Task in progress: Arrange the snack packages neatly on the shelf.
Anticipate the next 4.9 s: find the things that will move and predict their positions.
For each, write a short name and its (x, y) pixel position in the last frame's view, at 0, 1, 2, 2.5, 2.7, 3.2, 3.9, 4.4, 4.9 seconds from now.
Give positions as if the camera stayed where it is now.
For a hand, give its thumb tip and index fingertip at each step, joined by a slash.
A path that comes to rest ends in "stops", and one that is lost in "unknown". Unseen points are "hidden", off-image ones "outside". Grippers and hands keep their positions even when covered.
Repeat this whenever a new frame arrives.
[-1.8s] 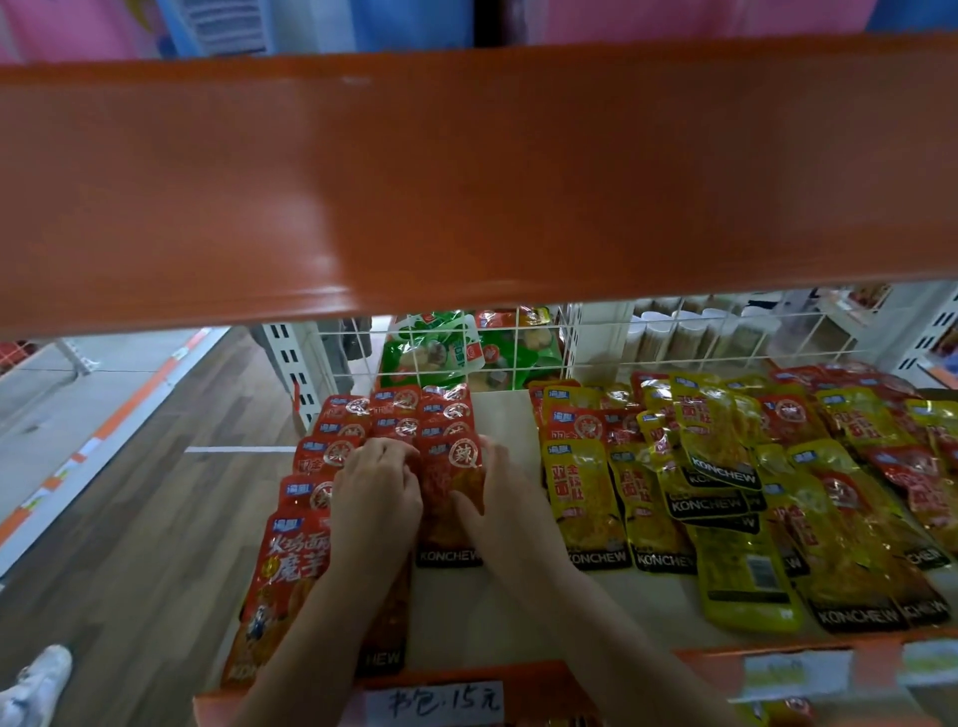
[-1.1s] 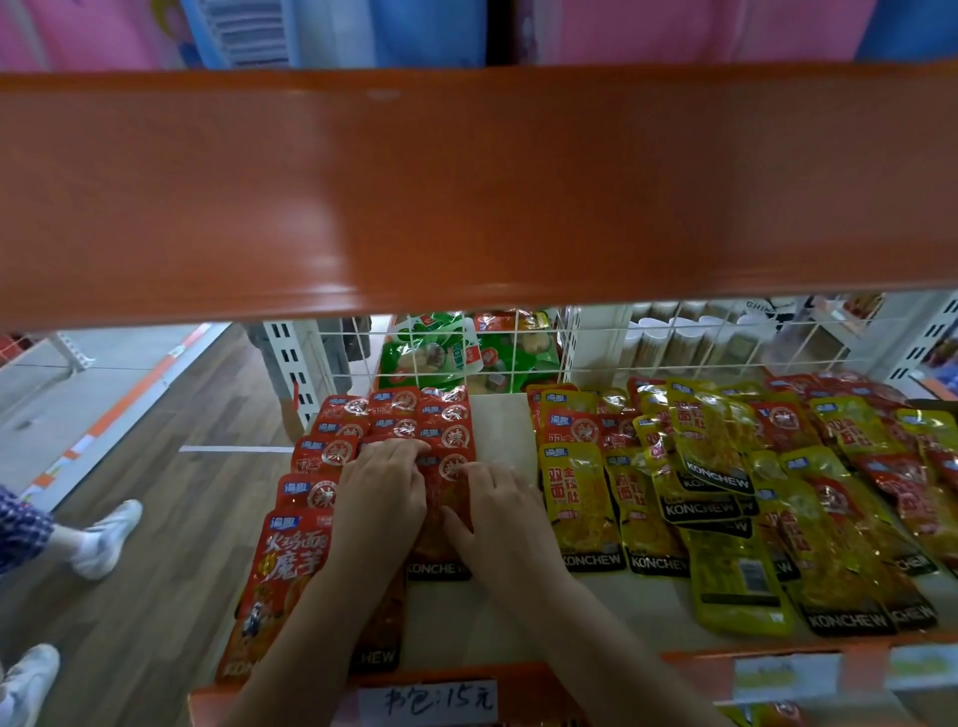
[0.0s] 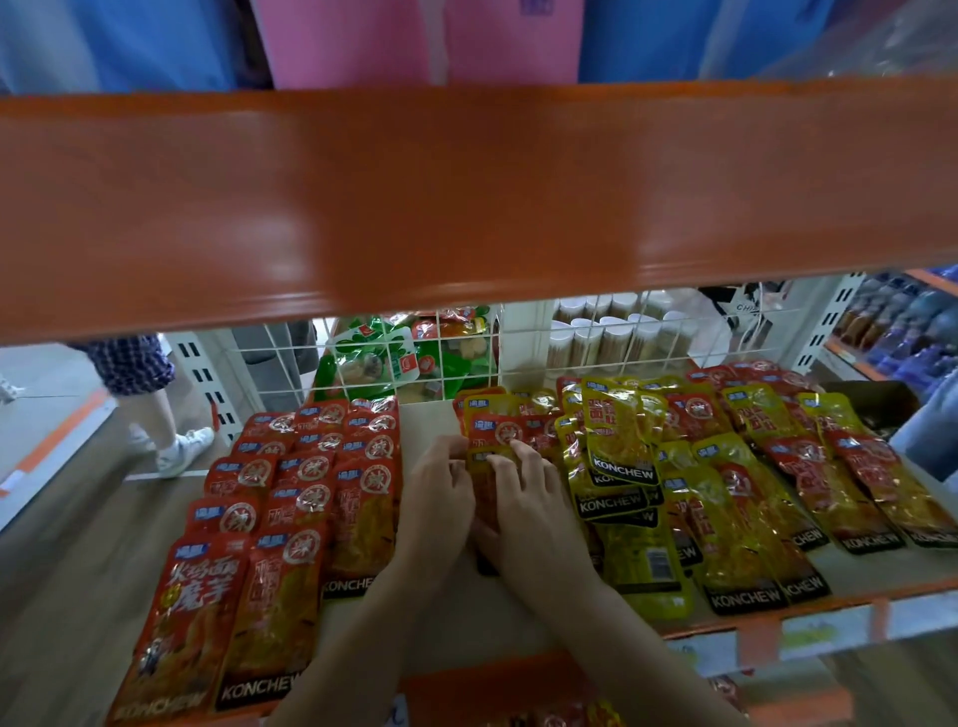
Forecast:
yellow KONCHEW snack packet: (491, 487) (502, 475) (616, 423) stops
red KONCHEW snack packet: (494, 435) (462, 442) (484, 489) (469, 470) (460, 481) (387, 530) (349, 571) (346, 581) (339, 584)
left hand: (457, 454)/(469, 433) (469, 432)/(473, 419) (473, 442)/(469, 434) (459, 425)/(452, 409) (447, 419)/(443, 402) (306, 462)/(322, 439) (317, 477)/(330, 453) (319, 477)/(337, 456) (299, 469)/(314, 451)
right hand: (469, 515)/(493, 454) (499, 469)/(523, 403) (637, 409)/(649, 385) (485, 433)/(492, 403) (455, 448)/(474, 414) (388, 492)/(409, 450) (349, 518)/(376, 475) (351, 521)/(373, 478) (352, 512)/(369, 470)

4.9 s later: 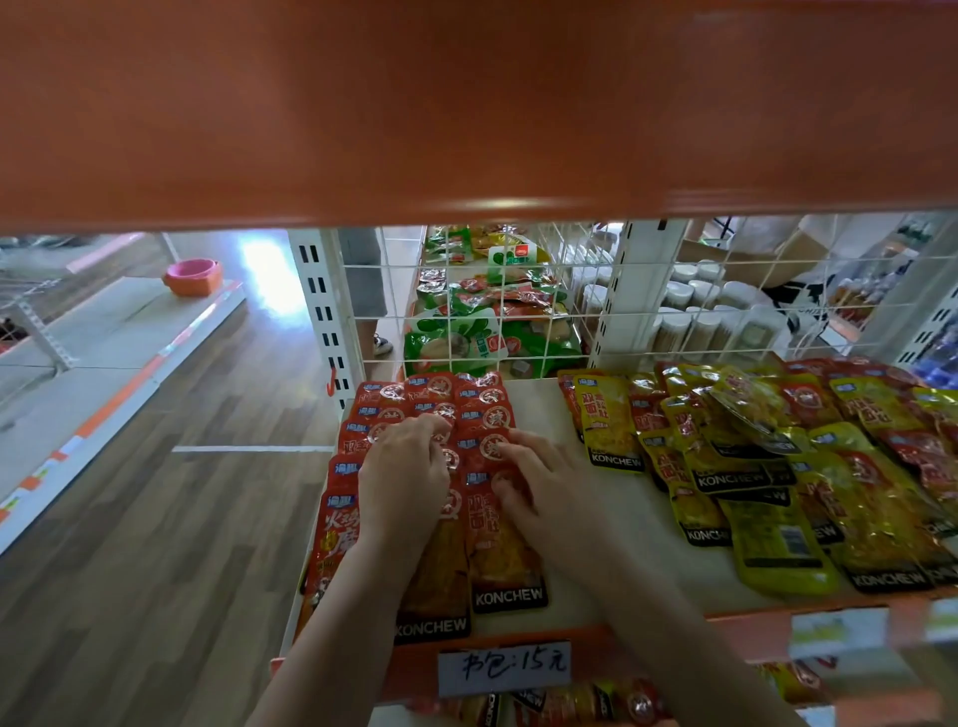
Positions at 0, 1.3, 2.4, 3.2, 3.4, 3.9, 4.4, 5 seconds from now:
red KONCHEW snack packet: (500, 537) (510, 540) (524, 529) stops
yellow KONCHEW snack packet: (606, 423) (606, 423) (606, 423) (600, 398) (607, 401) (603, 403) (603, 402) (610, 388)
left hand: (433, 432)/(443, 415) (484, 422)/(477, 422) (487, 396)/(483, 379) (583, 395)/(582, 385) (597, 414)/(590, 402) (598, 419)/(586, 396) (591, 418)/(591, 394) (570, 406)/(590, 390)
right hand: (490, 474)/(495, 437) (506, 466)/(515, 447) (499, 421)/(499, 401) (600, 422)/(595, 414) (606, 448)/(606, 415) (612, 437)/(609, 406) (615, 428)/(610, 405) (644, 403)/(632, 387)

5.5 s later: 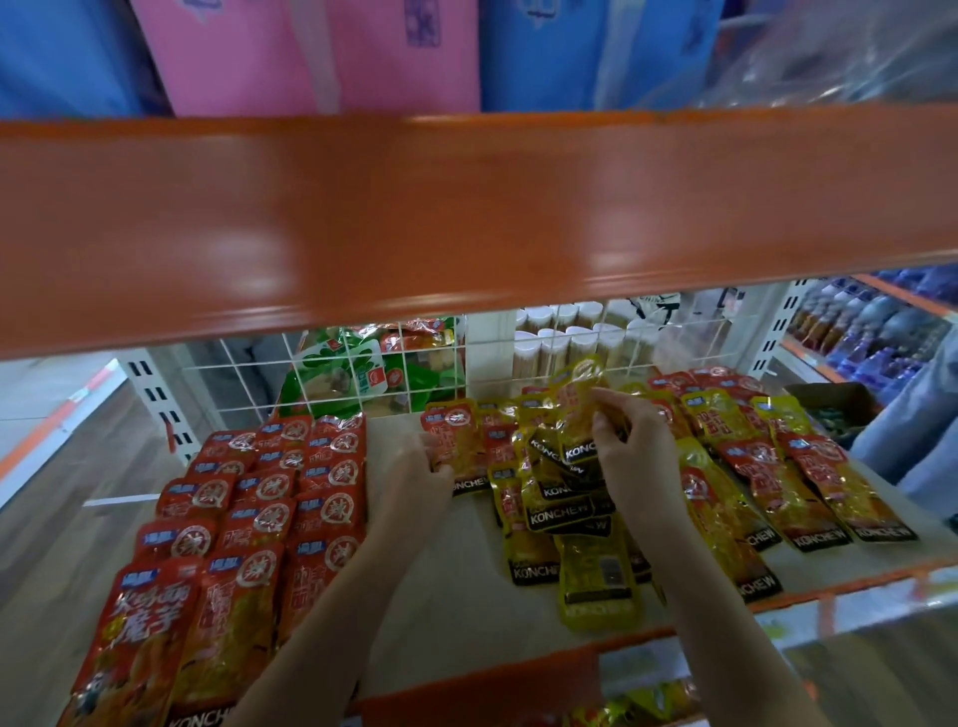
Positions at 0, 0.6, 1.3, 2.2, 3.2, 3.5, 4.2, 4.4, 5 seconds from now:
yellow KONCHEW snack packet: (581, 412) (587, 427) (594, 420) (594, 420) (594, 420) (610, 424) (614, 424) (612, 424) (637, 446)
red KONCHEW snack packet: (454, 445) (465, 442) (442, 448) (386, 445) (385, 434) stops
red KONCHEW snack packet: (500, 442) (500, 442) (500, 442) (500, 442) (498, 447) (497, 449) (498, 443) (496, 441) (465, 441)
left hand: (442, 464)/(438, 439) (461, 448)/(453, 424) (432, 447)/(423, 428) (362, 452)/(369, 436) (458, 449)/(463, 449) (480, 465)/(485, 456) (490, 450)/(501, 439) (494, 453)/(509, 441) (449, 436)/(451, 411)
right hand: (596, 411)/(591, 383) (620, 422)/(603, 421) (492, 425)/(483, 415) (399, 472)/(392, 441) (495, 440)/(495, 432) (516, 475)/(524, 455) (525, 463)/(520, 459) (526, 462)/(522, 456) (533, 459)/(532, 435)

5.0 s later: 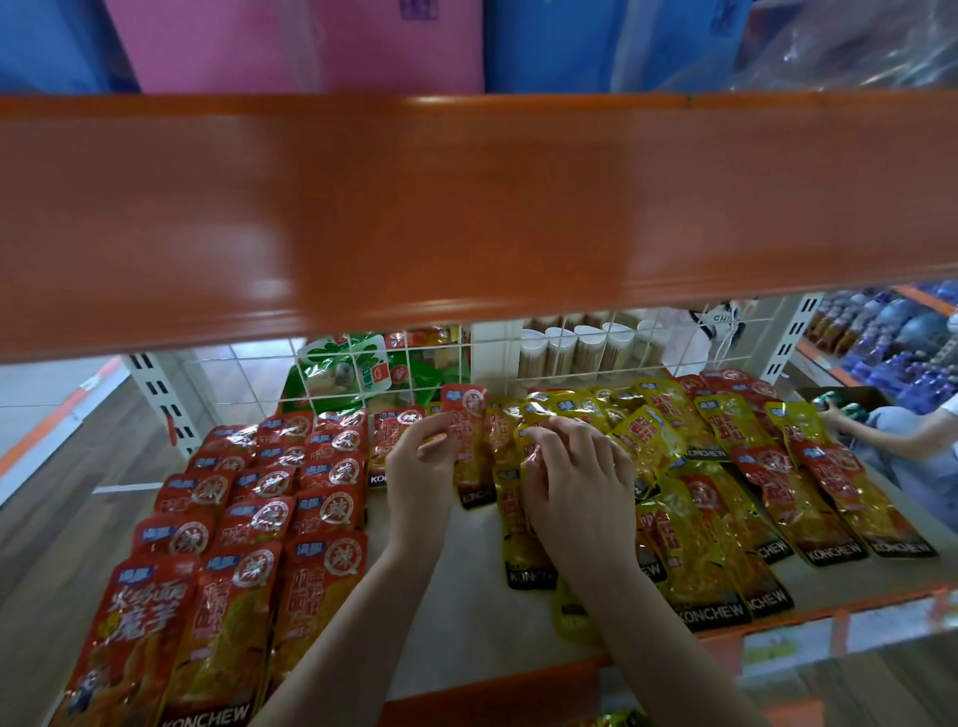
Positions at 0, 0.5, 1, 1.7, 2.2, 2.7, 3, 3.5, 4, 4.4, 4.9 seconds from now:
yellow KONCHEW snack packet: (644, 447) (644, 447) (644, 447) (644, 447) (644, 447) (644, 447) (644, 447) (644, 447) (644, 447) (649, 434) (663, 445)
red KONCHEW snack packet: (469, 442) (465, 435) (439, 434) (391, 472) (388, 474) (392, 471) (391, 470) (391, 463) (397, 446) stops
left hand: (452, 437)/(455, 412) (434, 416)/(437, 391) (408, 423)/(401, 404) (373, 463)/(376, 451) (366, 477)/(373, 449) (393, 491)/(392, 451) (402, 505)/(402, 465) (398, 496)/(402, 458) (440, 460)/(445, 449) (513, 456)/(517, 446) (533, 465)/(531, 448)
right hand: (538, 463)/(537, 438) (510, 438)/(514, 414) (440, 440)/(455, 396) (392, 478)/(402, 440) (372, 511)/(388, 453) (399, 481)/(420, 452) (396, 477)/(419, 447) (399, 478)/(418, 447) (458, 441)/(462, 417) (595, 435)/(624, 398) (599, 457)/(643, 426)

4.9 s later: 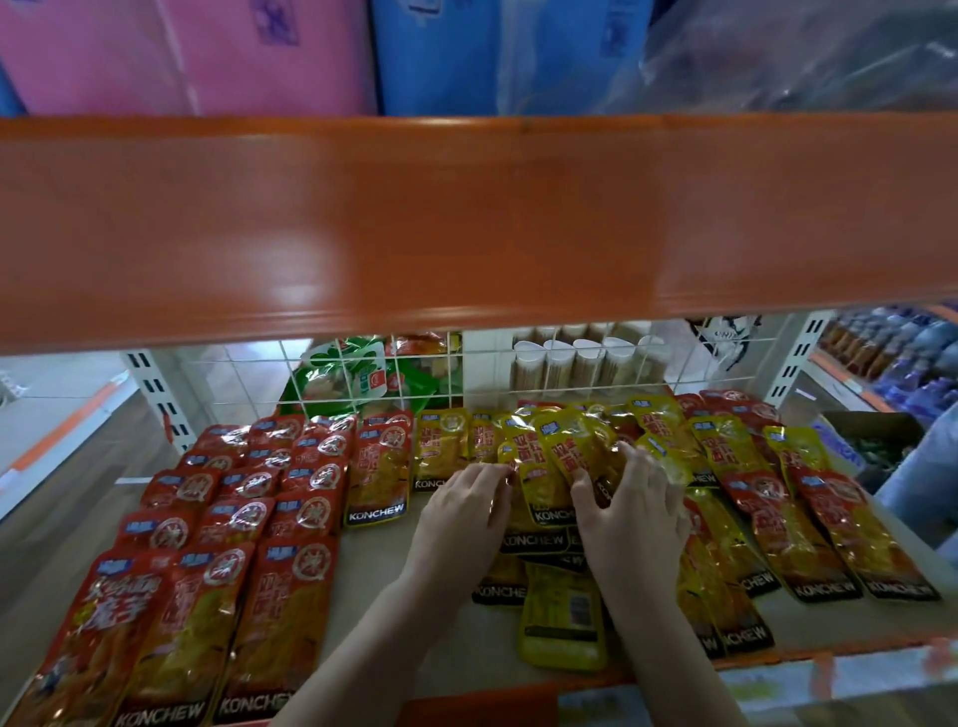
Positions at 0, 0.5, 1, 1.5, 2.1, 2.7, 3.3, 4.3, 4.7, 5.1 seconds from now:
yellow KONCHEW snack packet: hidden hidden (603, 466) (603, 466) (603, 466) (603, 466) (603, 466) (589, 481) (556, 434) (454, 466)
yellow KONCHEW snack packet: (647, 465) (648, 450) (522, 445) (426, 453) (415, 462) (410, 465) (412, 451) stops
yellow KONCHEW snack packet: hidden hidden hidden hidden hidden hidden (473, 479) (487, 452) stops
left hand: (509, 479)/(511, 461) (478, 482)/(491, 472) (490, 444)/(503, 425) (413, 466)/(412, 452) (410, 477)/(405, 437) (409, 471)/(415, 446) (425, 457)/(438, 440) (500, 493)/(519, 469) (500, 479)/(513, 467) (463, 453)/(463, 463)
right hand: (578, 474)/(627, 444) (640, 446)/(627, 456) (528, 503)/(513, 454) (452, 466)/(430, 426) (442, 492)/(419, 449) (405, 508)/(416, 462) (477, 478)/(493, 451) (556, 494)/(567, 461) (573, 472)/(565, 442) (474, 509)/(469, 485)

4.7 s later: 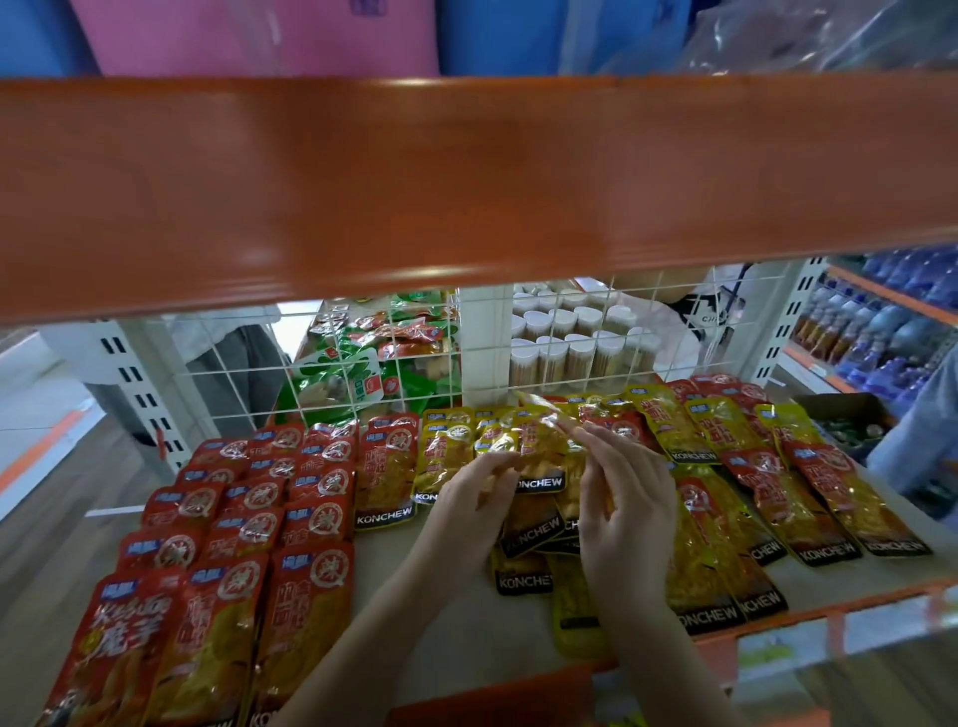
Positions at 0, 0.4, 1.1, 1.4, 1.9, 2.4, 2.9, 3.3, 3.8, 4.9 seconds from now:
yellow KONCHEW snack packet: (566, 423) (468, 460) (443, 459) (441, 456) (437, 465) (451, 481) (448, 480) (450, 468) (448, 485) (443, 456)
yellow KONCHEW snack packet: (498, 442) (498, 442) (498, 442) (498, 442) (498, 442) (487, 457) (490, 472) (510, 458) (529, 430) (442, 524)
left hand: (514, 470)/(525, 458) (480, 445)/(480, 455) (379, 442)/(398, 438) (401, 456)/(415, 447) (403, 455)/(412, 451) (447, 485)/(449, 464) (440, 484)/(444, 456) (445, 483)/(444, 454) (465, 509)/(462, 464) (411, 461)/(427, 461)
right hand: (589, 456)/(578, 428) (494, 500)/(487, 477) (475, 438)/(469, 415) (467, 504)/(444, 461) (433, 504)/(430, 498) (471, 469)/(476, 440) (455, 526)/(471, 472) (514, 475)/(519, 488) (584, 416)/(579, 422) (448, 530)/(456, 542)

